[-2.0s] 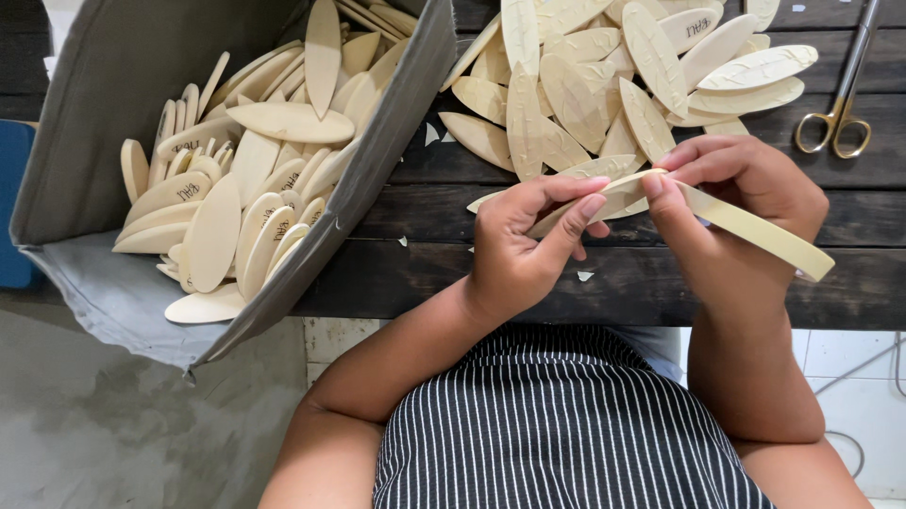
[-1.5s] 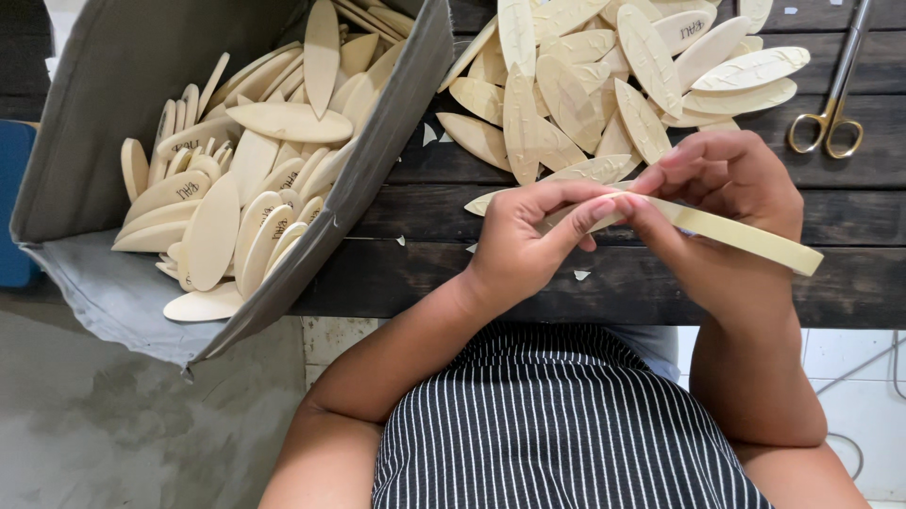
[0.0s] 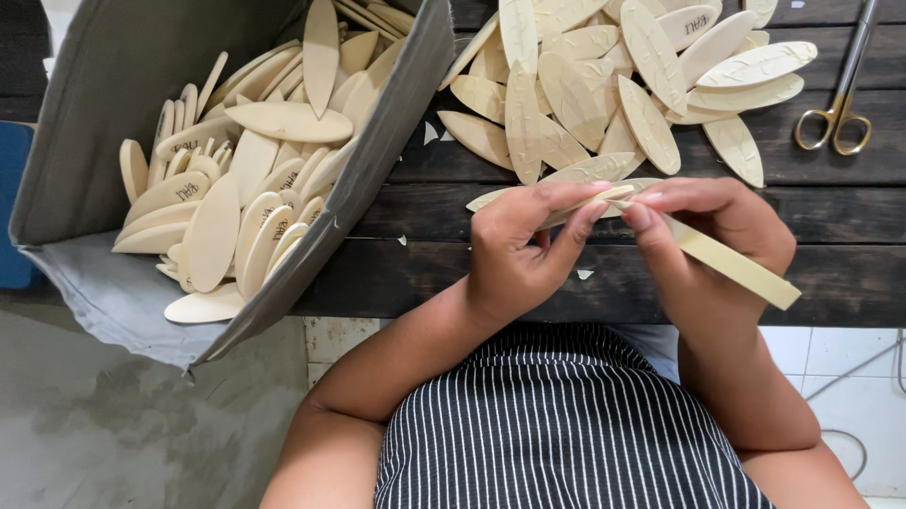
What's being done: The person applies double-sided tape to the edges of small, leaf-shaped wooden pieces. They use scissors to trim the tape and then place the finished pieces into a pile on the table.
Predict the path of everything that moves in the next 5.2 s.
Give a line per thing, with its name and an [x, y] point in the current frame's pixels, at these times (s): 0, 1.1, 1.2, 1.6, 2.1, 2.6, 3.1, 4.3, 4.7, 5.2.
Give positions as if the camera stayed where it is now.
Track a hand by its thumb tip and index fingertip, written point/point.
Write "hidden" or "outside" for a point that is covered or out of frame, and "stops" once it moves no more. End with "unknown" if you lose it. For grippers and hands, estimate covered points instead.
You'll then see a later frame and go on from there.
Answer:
roll of cream tape: [733, 264] [702, 250] [704, 246] [721, 253] [781, 237] [785, 373] [807, 341] [788, 304] [783, 325] [776, 324]
leaf-shaped wooden piece: [573, 211] [570, 209] [566, 209] [565, 211] [586, 238] [576, 241] [577, 247] [569, 251] [561, 258] [554, 231]
left hand: [600, 209]/[603, 194] [591, 206]/[596, 186] [588, 203]/[595, 188] [602, 206]/[596, 196] [597, 213]/[596, 226] [588, 235]/[590, 233] [595, 242]/[606, 234] [616, 249]/[618, 241] [612, 252]/[608, 250] [584, 211]/[588, 219]
right hand: [635, 201]/[651, 207] [626, 185]/[652, 193] [624, 182]/[646, 171] [620, 187]/[631, 185] [648, 195]/[635, 176] [617, 261]/[658, 260] [634, 233]/[652, 231] [632, 233]/[641, 236] [619, 248]/[628, 248] [670, 209]/[668, 230]

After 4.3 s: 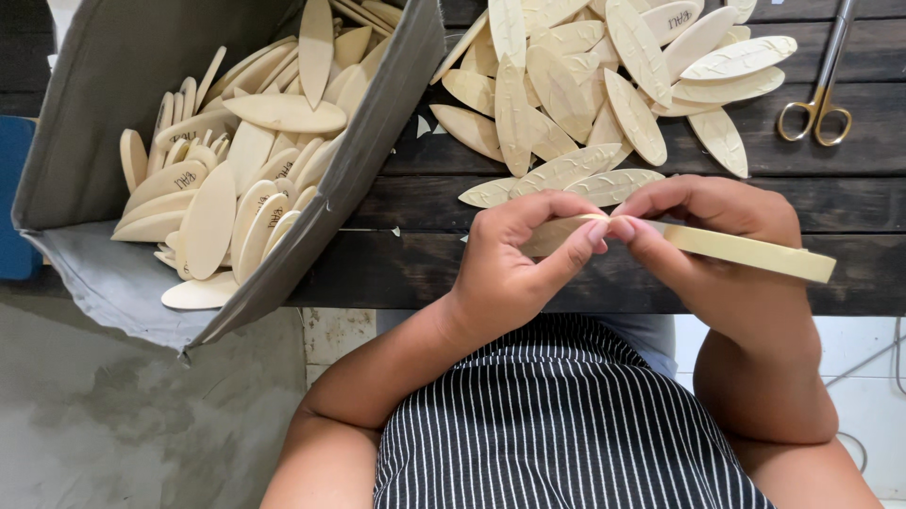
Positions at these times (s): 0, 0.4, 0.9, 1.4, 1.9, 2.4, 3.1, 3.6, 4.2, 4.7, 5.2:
roll of cream tape: [747, 252] [734, 261] [736, 270] [683, 251] [671, 246] stops
gold-handled scissors: [825, 82] [825, 82] [825, 82] [825, 82] [828, 70] [815, 148] [860, 206] [677, 146] [746, 146] [722, 149] [662, 255]
leaf-shaped wooden piece: [556, 236] [548, 242] [542, 217] [540, 217] [539, 218] [543, 198] [559, 216] [559, 245] [596, 238] [531, 223] [520, 212]
left hand: [601, 231]/[603, 224] [597, 233]/[594, 234] [570, 197]/[575, 206] [548, 196]/[563, 187] [534, 208]/[555, 152] [533, 218]/[544, 157] [541, 213]/[553, 197] [572, 254]/[562, 215] [531, 241]/[581, 209] [577, 222]/[576, 198] [559, 207]/[555, 184]
right hand: [618, 219]/[626, 222] [604, 232]/[613, 232] [653, 194]/[652, 215] [624, 269]/[699, 294] [799, 111]/[827, 105] [798, 205]/[819, 183] [767, 271]/[772, 274] [612, 239]/[614, 232] [648, 220]/[644, 217] [642, 232]/[630, 218] [619, 347]/[637, 303]

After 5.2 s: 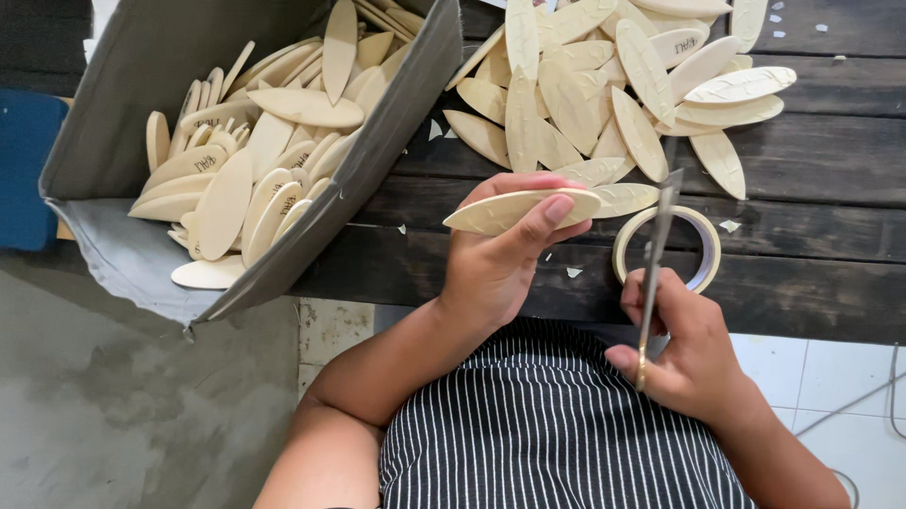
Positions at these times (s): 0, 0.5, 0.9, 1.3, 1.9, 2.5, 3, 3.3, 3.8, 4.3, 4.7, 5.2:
gold-handled scissors: [655, 262] [604, 239] [598, 233] [596, 224] [606, 238] [809, 218] [711, 214] [687, 218] [701, 218] [698, 223] [682, 165] [637, 180]
leaf-shaped wooden piece: [522, 212] [528, 206] [521, 205] [518, 204] [506, 206] [517, 203] [540, 207] [540, 205] [531, 209] [525, 203] [555, 208] [567, 221]
left hand: [560, 209]/[557, 187] [555, 201]/[553, 181] [547, 198]/[545, 178] [548, 198]/[542, 176] [553, 204]/[552, 185] [554, 203]/[559, 185] [570, 202]/[570, 183] [574, 197]/[580, 178] [580, 200]/[571, 185] [586, 214]/[578, 189] [595, 207]/[606, 199] [549, 173]/[585, 171]
right hand: [611, 351]/[630, 310] [567, 327]/[618, 276] [565, 321]/[617, 272] [565, 310]/[620, 273] [583, 316]/[648, 285] [717, 261]/[714, 246] [600, 258]/[629, 197] [581, 257]/[625, 198] [593, 248]/[617, 200] [603, 260]/[608, 217] [622, 242]/[617, 223] [601, 257]/[603, 255]

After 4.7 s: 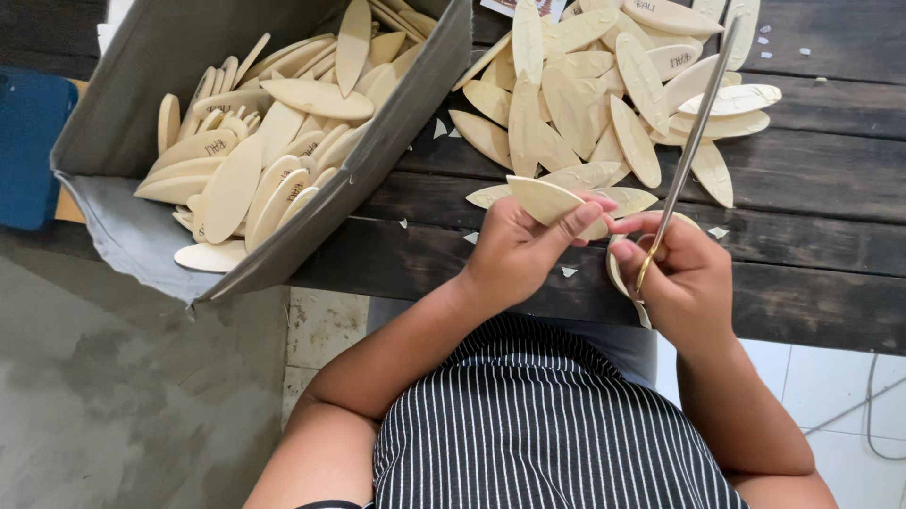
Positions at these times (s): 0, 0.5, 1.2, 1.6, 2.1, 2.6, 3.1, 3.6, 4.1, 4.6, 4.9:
roll of cream tape: [657, 257] [657, 257] [657, 257] [657, 257] [657, 257] [657, 257] [657, 257] [657, 257] [704, 209] [698, 256] [711, 271]
gold-handled scissors: [682, 167] [638, 181] [815, 185] [791, 206] [803, 207] [803, 197] [802, 205] [809, 208] stops
leaf-shaped wooden piece: [558, 208] [568, 221] [541, 128] stops
leaf-shaped wooden piece: [317, 99] [317, 99] [317, 99] [309, 97] [275, 38] [210, 19] [261, 153] [578, 217] [543, 222] [547, 224] [547, 231]
leaf-shaped wooden piece: hidden hidden hidden hidden hidden hidden [138, 35] [502, 217] [526, 226] stops
left hand: [598, 206]/[609, 198] [556, 171]/[590, 171] [452, 147]/[463, 95] [338, 124]/[317, 88] [296, 51]/[259, 94] [223, 18]/[243, 15] [143, 68]/[178, 26] [569, 236]/[585, 210] [577, 248]/[577, 242] [606, 269]/[581, 245] [612, 272]/[586, 250]
right hand: [621, 244]/[616, 226] [599, 258]/[601, 256] [782, 246]/[791, 224] [773, 255]/[774, 248] [803, 255]/[818, 208] [804, 254]/[824, 202] [807, 248]/[812, 212] [660, 259]/[672, 259] [755, 244]/[736, 227] [717, 267]/[695, 250] [669, 303]/[668, 272]

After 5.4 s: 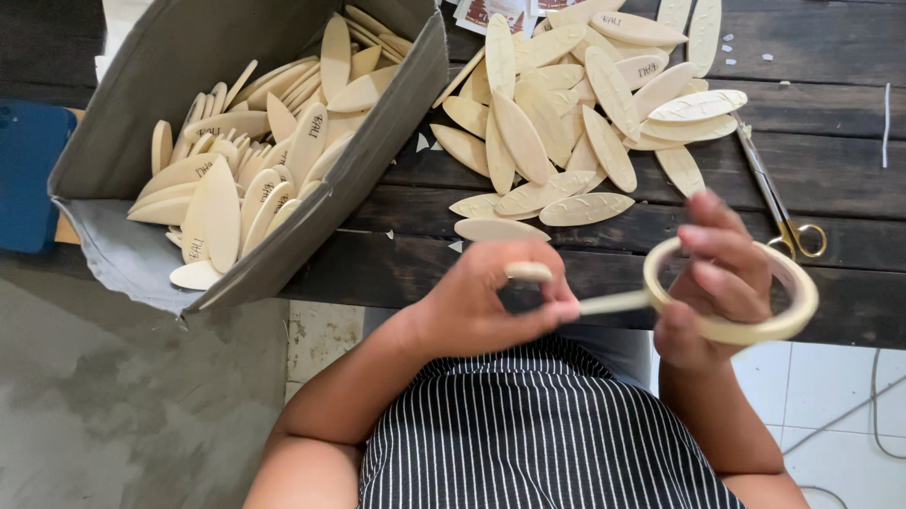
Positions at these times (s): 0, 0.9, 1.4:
roll of cream tape: [731, 288] [689, 285] [747, 280]
leaf-shaped wooden piece: [527, 273] [544, 321] [383, 255]
left hand: [575, 313]/[556, 308] [609, 323]/[586, 322] [429, 243]/[402, 256]
right hand: [677, 306]/[702, 268] [727, 349]/[706, 362] [758, 319]/[737, 322]

